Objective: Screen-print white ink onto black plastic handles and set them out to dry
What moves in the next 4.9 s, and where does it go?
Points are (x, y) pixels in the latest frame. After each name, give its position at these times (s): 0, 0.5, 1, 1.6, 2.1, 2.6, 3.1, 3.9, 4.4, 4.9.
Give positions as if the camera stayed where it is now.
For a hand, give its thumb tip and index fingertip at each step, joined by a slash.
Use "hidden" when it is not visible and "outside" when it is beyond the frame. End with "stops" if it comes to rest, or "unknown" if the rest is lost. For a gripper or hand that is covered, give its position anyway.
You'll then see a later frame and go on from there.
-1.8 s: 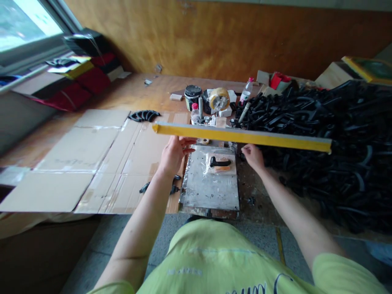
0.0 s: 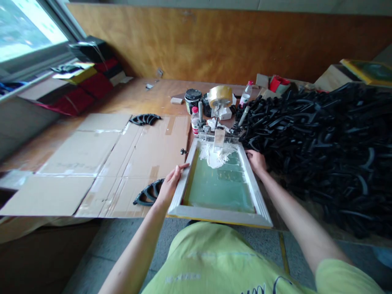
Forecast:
screen printing frame with yellow edge: (219, 180) (216, 181) (216, 180) (238, 146) (243, 133) stops
small wooden squeegee: (219, 137) (216, 156) (215, 169) (220, 128) stops
nested row of black plastic handles: (151, 192) (151, 192) (151, 192) (151, 192) (151, 192) (136, 194) (130, 181) (131, 128) (140, 131) (140, 131)
black plastic handle: (219, 167) (219, 167) (219, 167) (219, 167) (190, 190) (172, 185) stops
left hand: (181, 167)/(188, 165) (191, 180)/(189, 174) (191, 179)/(191, 175) (175, 138)/(185, 138) (186, 187)/(191, 192) (137, 202)/(143, 208) (156, 192)/(148, 186) (148, 134)/(142, 134) (155, 170)/(149, 164) unknown
right hand: (246, 150)/(241, 146) (218, 160)/(217, 159) (219, 169)/(215, 169) (245, 147)/(243, 145) (195, 194)/(193, 190) (157, 198)/(163, 192) (158, 193)/(158, 187) (165, 180)/(163, 175) unknown

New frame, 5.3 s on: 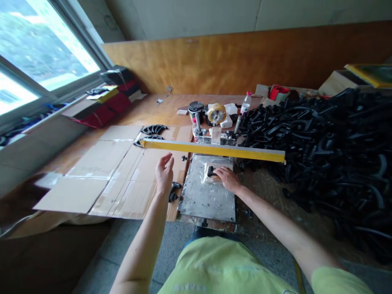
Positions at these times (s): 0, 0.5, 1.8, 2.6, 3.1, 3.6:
screen printing frame with yellow edge: (214, 149) (206, 180) (207, 178) (209, 150) (209, 150) (208, 178)
black plastic handle: (214, 172) hidden hidden (164, 182) (165, 194) hidden
left hand: (172, 158)/(172, 155) (175, 165)/(183, 168) (171, 163)/(183, 164) (170, 185)/(172, 193) (168, 172)/(171, 175) (171, 163)/(182, 165)
right hand: (219, 176)/(213, 175) (241, 154)/(240, 151) (228, 142)/(228, 135) unknown

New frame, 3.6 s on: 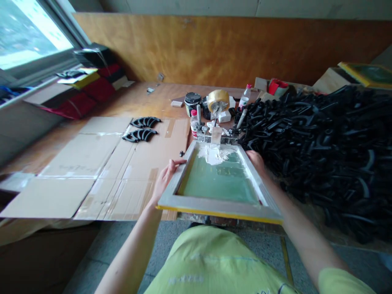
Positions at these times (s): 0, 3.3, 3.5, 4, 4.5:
small wooden squeegee: (216, 136) (216, 136) (216, 136) (217, 171) (214, 152)
left hand: (174, 162)/(185, 162) (175, 160)/(186, 161) (188, 178)/(186, 171) (189, 180)/(189, 174) (187, 178)/(186, 171)

